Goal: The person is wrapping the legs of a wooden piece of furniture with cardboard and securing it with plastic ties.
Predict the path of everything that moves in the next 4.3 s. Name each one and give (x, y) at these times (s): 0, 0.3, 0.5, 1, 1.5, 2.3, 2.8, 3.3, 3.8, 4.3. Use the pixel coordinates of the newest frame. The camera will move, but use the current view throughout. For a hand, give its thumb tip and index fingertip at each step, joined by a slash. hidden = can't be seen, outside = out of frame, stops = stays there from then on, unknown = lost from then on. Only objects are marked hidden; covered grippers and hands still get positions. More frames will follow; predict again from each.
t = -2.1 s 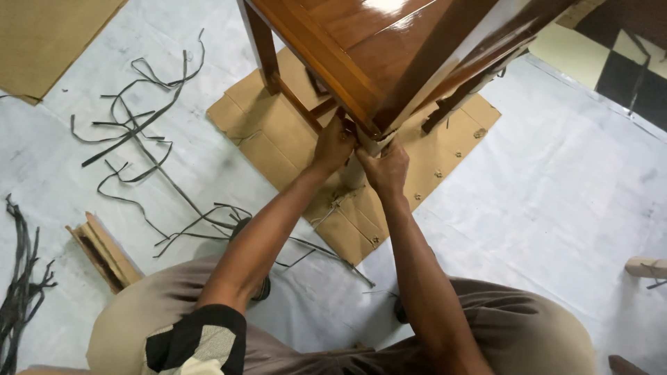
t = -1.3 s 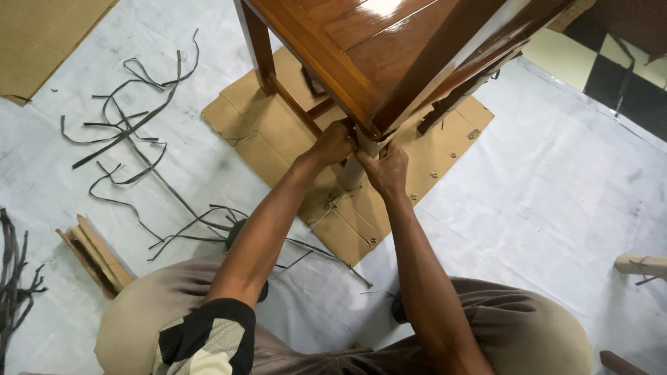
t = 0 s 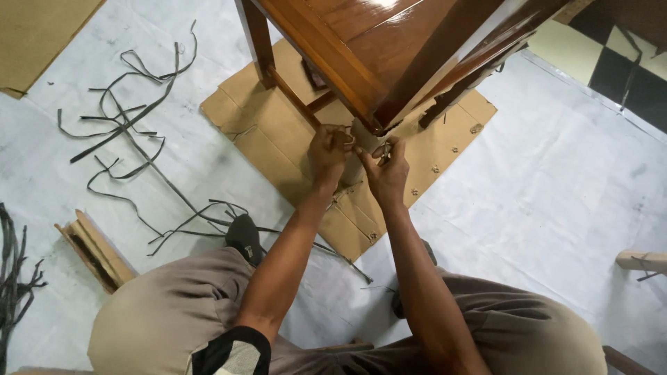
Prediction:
short black plastic tie: (349, 138) (350, 137) (354, 139) (366, 154) (361, 156) (361, 162) (361, 162) (355, 155) (360, 157) (365, 162)
left hand: (342, 131)/(345, 130) (341, 132)/(345, 134) (351, 135)/(353, 136) (360, 155)/(362, 157) (366, 168)/(364, 170) (360, 176)/(362, 170) (354, 171)/(355, 168) (357, 162)/(361, 145) (356, 164)/(354, 144) (360, 170)/(358, 169)
right hand: (358, 148)/(384, 141) (359, 149)/(383, 143) (359, 149)/(382, 143) (365, 155)/(381, 141) (366, 176)/(362, 178) (377, 166)/(373, 170) (362, 161)/(363, 163) (355, 159)/(354, 147) (371, 174)/(361, 165) (369, 175)/(363, 168)

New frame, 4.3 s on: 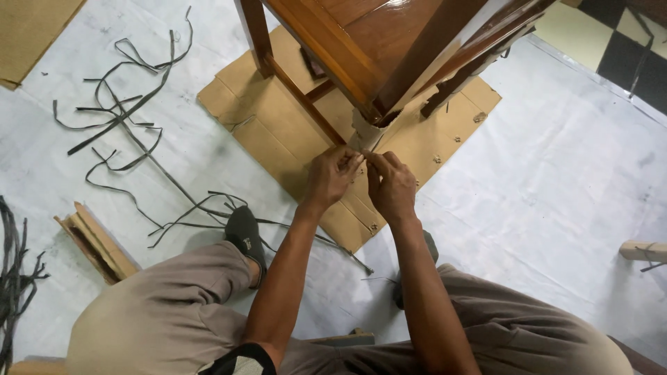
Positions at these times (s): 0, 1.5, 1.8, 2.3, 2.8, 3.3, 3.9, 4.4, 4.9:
left hand: (360, 159)/(358, 158) (378, 164)/(377, 156) (367, 166)/(363, 167) (347, 142)/(348, 152) (348, 126)/(349, 135) (347, 152)/(347, 152) (362, 156)/(359, 158) (364, 152)/(361, 155) (362, 147)/(362, 156)
right hand: (370, 164)/(363, 157) (374, 167)/(372, 161) (375, 165)/(373, 160) (391, 149)/(387, 147) (397, 145)/(392, 141) (391, 155)/(385, 145) (360, 160)/(359, 157) (362, 161)/(361, 161) (368, 157)/(375, 153)

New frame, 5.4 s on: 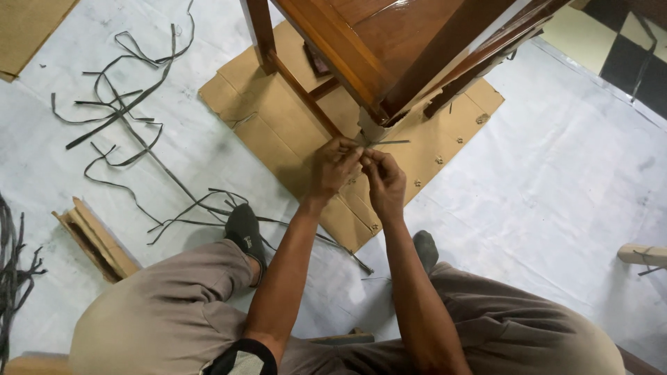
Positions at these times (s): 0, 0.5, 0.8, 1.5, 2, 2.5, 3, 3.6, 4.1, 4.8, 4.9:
short black plastic tie: (272, 247) (272, 247) (272, 247) (272, 247) (272, 247) (272, 247) (272, 247) (276, 252) (281, 255) (291, 220) (298, 221)
thin black plastic tie: (208, 194) (208, 194) (208, 194) (208, 194) (208, 194) (208, 194) (208, 194) (208, 194) (208, 194) (239, 194) (246, 192)
long black plastic tie: (194, 199) (194, 199) (194, 199) (194, 199) (194, 199) (194, 199) (194, 199) (194, 199) (194, 199) (224, 176) (228, 181)
left hand: (362, 152)/(359, 149) (366, 154)/(361, 151) (356, 143)/(354, 139) (357, 131)/(355, 129) (367, 144)/(367, 133) (375, 149)/(380, 137) (327, 169)/(326, 167) (266, 224)/(259, 221) (269, 231)/(262, 227) (300, 191)/(293, 187) (298, 189)/(293, 183)
right hand: (364, 160)/(366, 152) (366, 165)/(366, 155) (378, 160)/(381, 157) (381, 164)/(383, 170) (372, 178)/(374, 181) (354, 204)/(359, 205) (330, 226)/(328, 223) (306, 241)/(306, 230) (306, 237)/(305, 229) (311, 209)/(309, 212) (317, 208)/(315, 213)

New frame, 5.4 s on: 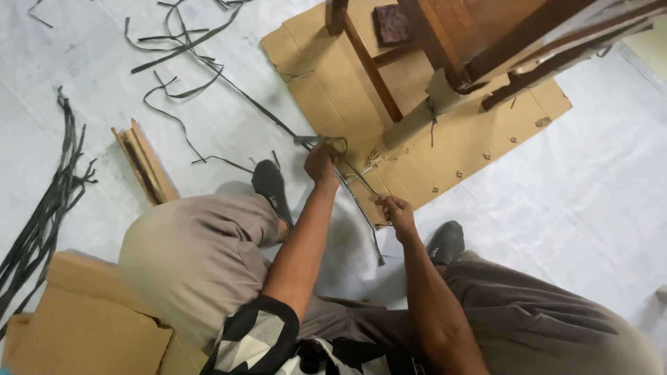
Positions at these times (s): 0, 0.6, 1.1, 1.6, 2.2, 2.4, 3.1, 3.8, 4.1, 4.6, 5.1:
short black plastic tie: (361, 178) (376, 196) (452, 173) (448, 126) (446, 142) (445, 145) (421, 158) (448, 153) (427, 156) (421, 159) (414, 155)
thin black plastic tie: (325, 141) (372, 145) (362, 158) stops
left hand: (329, 144)/(333, 150) (334, 154)/(328, 149) (403, 129)/(404, 114) (409, 115)/(420, 104) (396, 138)/(399, 147) (396, 145)/(399, 161) (415, 159)/(413, 161) (407, 163)/(409, 162) (410, 164)/(410, 163) (409, 168)/(407, 170) (405, 174)/(408, 170)
right hand: (381, 200)/(379, 204) (381, 198)/(380, 200) (458, 195)/(456, 195) (449, 125)/(439, 125) (447, 153)/(443, 152) (445, 162)/(443, 161) (403, 175)/(402, 176) (459, 184)/(459, 185) (411, 179)/(409, 181) (402, 180)/(400, 184) (409, 161)/(412, 163)

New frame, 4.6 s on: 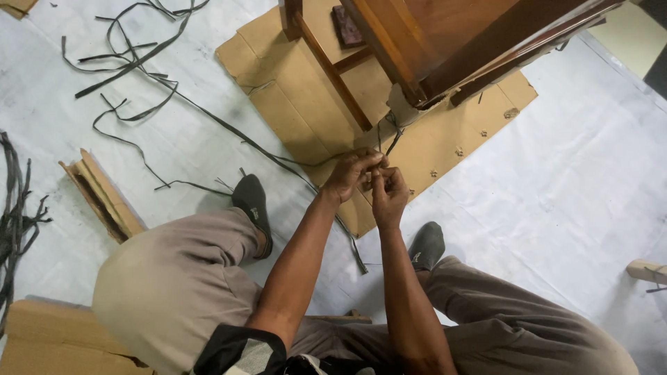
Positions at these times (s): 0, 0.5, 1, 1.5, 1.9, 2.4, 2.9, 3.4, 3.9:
short black plastic tie: (389, 149) (382, 146) (380, 149) (378, 149) (382, 146) (381, 144) (384, 141) (388, 130) (391, 129)
left hand: (381, 157)/(379, 159) (377, 163)/(380, 159) (372, 167)/(374, 162) (371, 147)/(367, 142) (375, 140)/(375, 147) (376, 158)/(381, 146) (368, 143)/(368, 143) (356, 132)/(355, 138) (364, 145)/(368, 141)
right hand: (375, 170)/(373, 175) (380, 150)/(383, 152) (385, 152)/(383, 149) (376, 155)/(378, 155) (384, 153)/(380, 156) (387, 159)/(381, 156) (402, 151)/(403, 154) (414, 140)/(417, 143) (396, 152)/(395, 145)

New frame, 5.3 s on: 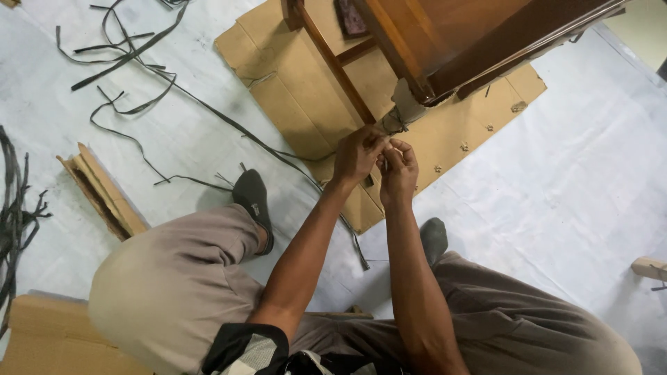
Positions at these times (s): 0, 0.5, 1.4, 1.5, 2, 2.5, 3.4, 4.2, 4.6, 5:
thin black plastic tie: (326, 156) (326, 156) (326, 156) (326, 156) (326, 156) (326, 156) (332, 145) (350, 170) (362, 210) (361, 205)
left hand: (385, 140)/(386, 139) (385, 140)/(382, 138) (384, 129)/(385, 128) (385, 129)/(386, 129) (391, 134)/(390, 132) (388, 135)/(386, 128) (320, 171)/(316, 159) (357, 192)/(355, 184) (360, 181)/(358, 177) (355, 166)/(352, 169)
right hand: (388, 145)/(392, 141) (382, 148)/(384, 139) (386, 147)/(387, 151) (384, 148)/(385, 152) (380, 152)/(379, 156) (373, 165)/(373, 164) (348, 198)/(350, 198) (359, 175)/(356, 180) (363, 182)/(363, 188) (363, 202)/(362, 201)

